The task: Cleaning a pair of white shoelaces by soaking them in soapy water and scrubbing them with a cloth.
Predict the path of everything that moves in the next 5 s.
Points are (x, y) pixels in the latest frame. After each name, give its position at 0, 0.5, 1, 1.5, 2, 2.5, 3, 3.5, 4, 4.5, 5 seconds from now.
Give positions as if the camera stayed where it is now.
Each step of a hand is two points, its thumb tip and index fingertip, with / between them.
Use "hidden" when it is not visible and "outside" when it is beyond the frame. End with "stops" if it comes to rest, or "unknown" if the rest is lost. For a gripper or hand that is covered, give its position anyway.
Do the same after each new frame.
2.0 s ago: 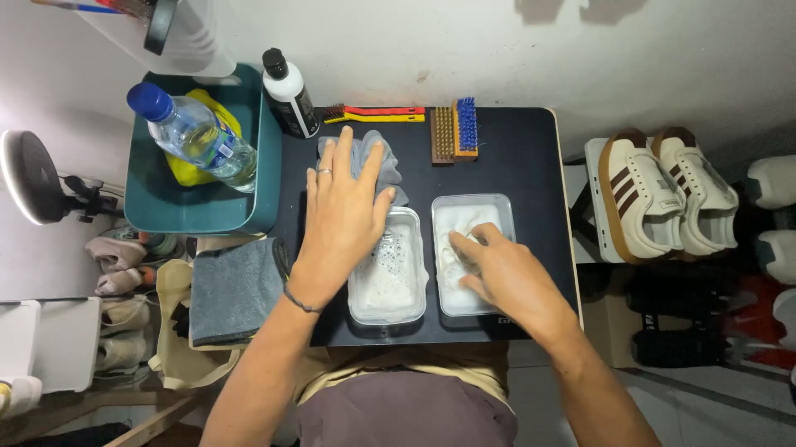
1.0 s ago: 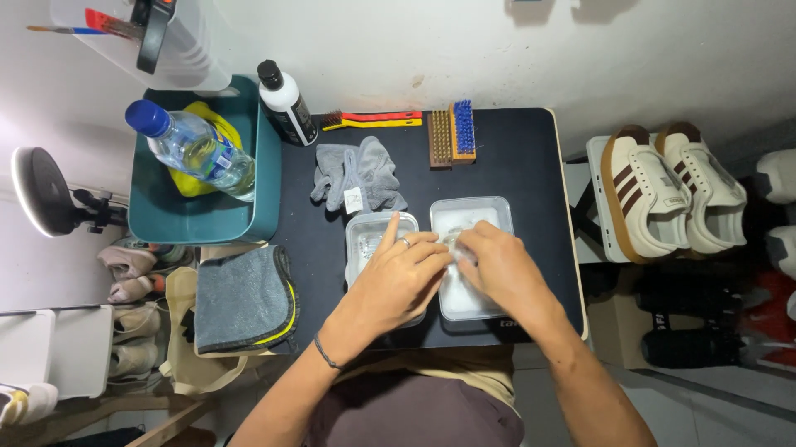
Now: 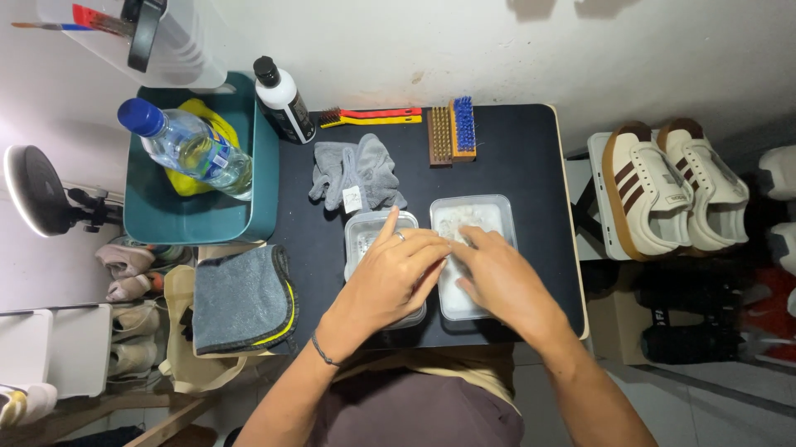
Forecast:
white shoelaces: (455, 243) (455, 247) (450, 257) (417, 270) (418, 257) (413, 256) (416, 257) (411, 257) (416, 257) stops
larger clear plastic tub: (475, 257) (475, 257) (475, 257) (442, 262) stops
smaller clear plastic tub: (386, 269) (386, 269) (386, 269) (361, 273) (353, 277) stops
left hand: (441, 266)/(449, 253) (424, 250)/(437, 235) (377, 223)/(393, 216) (354, 217)/(362, 219) (363, 227)/(374, 210) (393, 253)/(394, 242) (385, 248)/(394, 243) (387, 245)/(399, 235) (386, 246)/(399, 236) (392, 251)/(404, 240) (387, 253)/(399, 240)
right hand: (465, 280)/(451, 252) (468, 271)/(457, 251) (452, 283)/(439, 248) (416, 292)/(404, 252) (430, 266)/(423, 241) (432, 269)/(435, 264) (434, 285)/(420, 271) (430, 265)/(417, 245) (434, 253)/(422, 231) (433, 263)/(423, 254) (434, 272)/(425, 260)

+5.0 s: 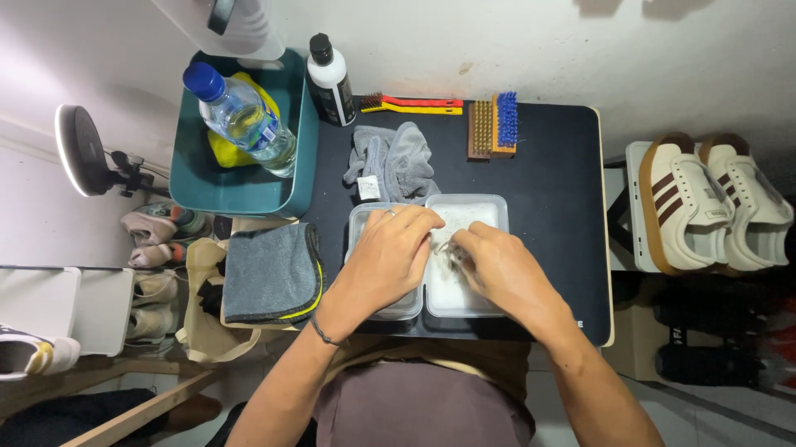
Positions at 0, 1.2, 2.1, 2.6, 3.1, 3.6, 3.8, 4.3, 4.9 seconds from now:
white shoelaces: (450, 253) (537, 214) (541, 213) (592, 191) (543, 208) (496, 223) (504, 221) (465, 229) (461, 250)
left hand: (428, 239)/(441, 228) (493, 242)/(501, 243) (494, 248)/(502, 249) (465, 260)/(454, 270) (480, 231)/(477, 240) (485, 224)/(492, 207) (455, 190)/(487, 196) (453, 194)/(493, 204) (472, 206)/(489, 209)
right hand: (468, 264)/(460, 251) (579, 197)/(600, 199) (539, 218)/(521, 206) (626, 193)/(578, 176) (548, 191)/(525, 196) (478, 242)/(496, 251) (498, 229)/(512, 248) (477, 251)/(476, 246) (471, 256)/(468, 239)

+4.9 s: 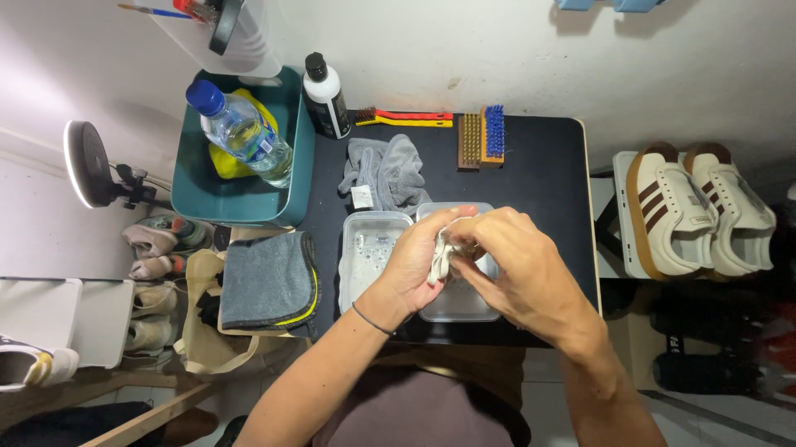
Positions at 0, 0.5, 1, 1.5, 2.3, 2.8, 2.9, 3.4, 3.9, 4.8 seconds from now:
white shoelaces: (445, 255) (451, 253) (454, 237) hidden hidden hidden hidden (462, 235) hidden hidden
left hand: (457, 213)/(474, 216) (457, 212)/(471, 215) (476, 211)/(485, 228) (463, 193)/(481, 249) (466, 206)/(474, 261) (467, 202)/(469, 251) (466, 192)/(458, 236) (470, 218)/(482, 206) (484, 215)/(475, 277) (455, 212)/(455, 263)
right hand: (454, 259)/(449, 242) (469, 260)/(457, 252) (465, 259)/(457, 264) (514, 242)/(499, 243) (524, 215)/(503, 217) (537, 210)/(504, 212) (542, 209)/(506, 211) (554, 205)/(513, 209) (556, 200)/(510, 207) (416, 148)/(405, 147)

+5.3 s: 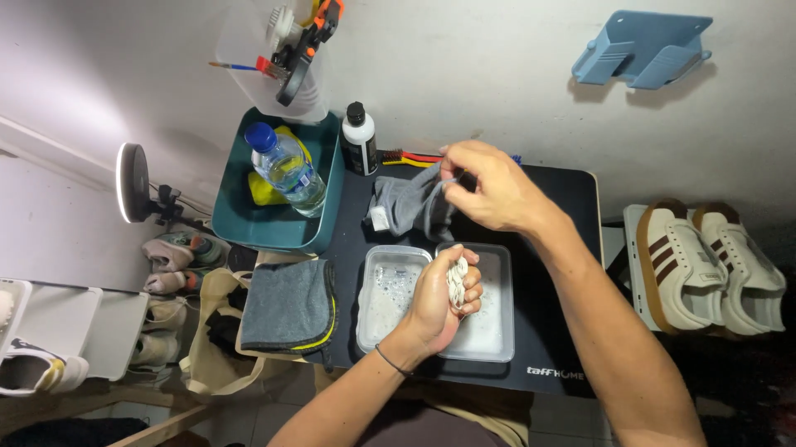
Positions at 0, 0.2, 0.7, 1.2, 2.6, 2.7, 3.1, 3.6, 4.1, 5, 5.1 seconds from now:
white shoelaces: (456, 282) (461, 278) (454, 236) hidden hidden hidden hidden hidden hidden hidden hidden
light grey cloth with tag: (412, 204) (432, 193) (472, 154) (445, 217) (466, 196) (470, 195) (468, 197) (510, 192) (451, 203) (485, 168) (477, 181)
left hand: (461, 245)/(473, 259) (468, 240)/(477, 252) (456, 201)/(459, 190) (464, 194)/(470, 189) (463, 156)/(464, 130) (460, 159)/(462, 131) (453, 158)/(461, 160) (499, 216)/(498, 151) (475, 239)/(492, 216) (475, 264)/(463, 243) (457, 260)/(456, 243)
right hand: (442, 186)/(453, 182) (468, 155)/(469, 151) (513, 94)/(522, 102) (477, 201)/(481, 148) (454, 168)/(481, 138) (454, 179)/(505, 134) (514, 174)/(515, 151) (519, 164)/(497, 178) (428, 220)/(423, 198) (473, 167)/(496, 182) (466, 175)/(474, 174)

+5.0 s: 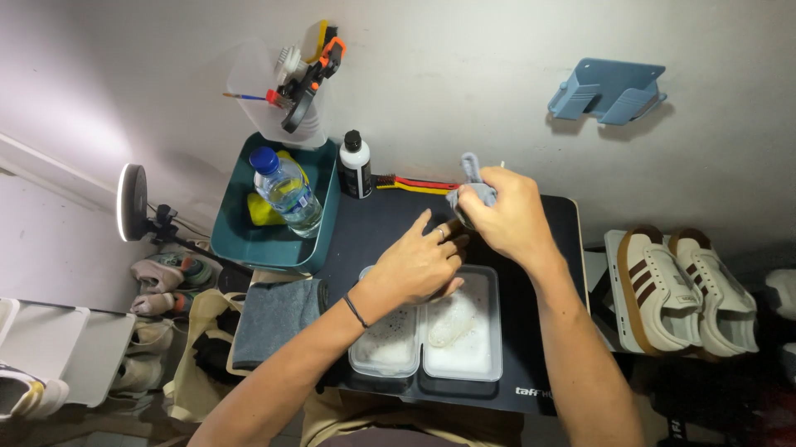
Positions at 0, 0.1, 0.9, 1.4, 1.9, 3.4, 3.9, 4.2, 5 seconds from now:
light grey cloth with tag: (473, 192) (465, 203) (459, 238) (459, 248) (443, 218) (450, 219) (428, 199) (437, 215) (463, 205)
left hand: (465, 282)/(453, 263) (447, 279)/(446, 262) (466, 284)/(477, 269) (451, 200)/(443, 166) (423, 164)/(444, 182) (420, 201)/(421, 167) (440, 187)/(432, 169) (429, 178)/(449, 199) (395, 185)/(441, 178)
right hand: (462, 191)/(483, 205) (455, 197)/(462, 197) (449, 232)/(460, 238) (502, 206)/(484, 183) (508, 204)/(487, 167) (482, 184)/(462, 156) (465, 195)/(472, 155) (517, 207)/(502, 178) (427, 215)/(451, 178)

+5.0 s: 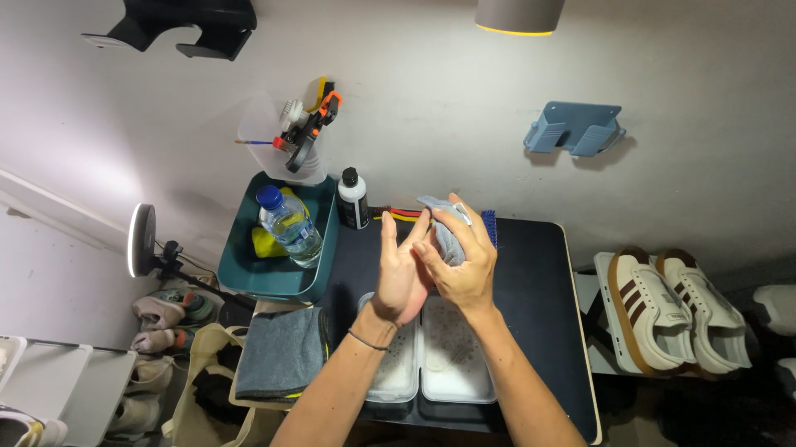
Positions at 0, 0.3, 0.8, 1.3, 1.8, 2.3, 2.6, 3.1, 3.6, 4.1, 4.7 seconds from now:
light grey cloth with tag: (448, 232) (456, 240) (442, 237) (426, 248) (432, 270) (441, 309) (437, 307) (436, 293) (439, 287) (439, 291) (427, 269)
left hand: (385, 217)/(428, 208) (392, 229)/(407, 216) (438, 238)/(430, 199) (422, 211)/(433, 233) (418, 252)/(442, 257) (418, 292)/(437, 299) (406, 294)/(426, 307) (412, 262)/(432, 286) (419, 274)/(422, 302) (413, 294)/(427, 325) (401, 238)/(427, 269)
right hand: (415, 242)/(436, 209) (466, 200)/(457, 228) (466, 212)/(449, 230) (489, 239)/(469, 206) (436, 288)/(437, 231) (448, 291)/(432, 314) (448, 284)/(424, 305) (488, 326)/(468, 251) (451, 302)/(425, 265) (459, 260)/(439, 297) (486, 270)/(455, 224)

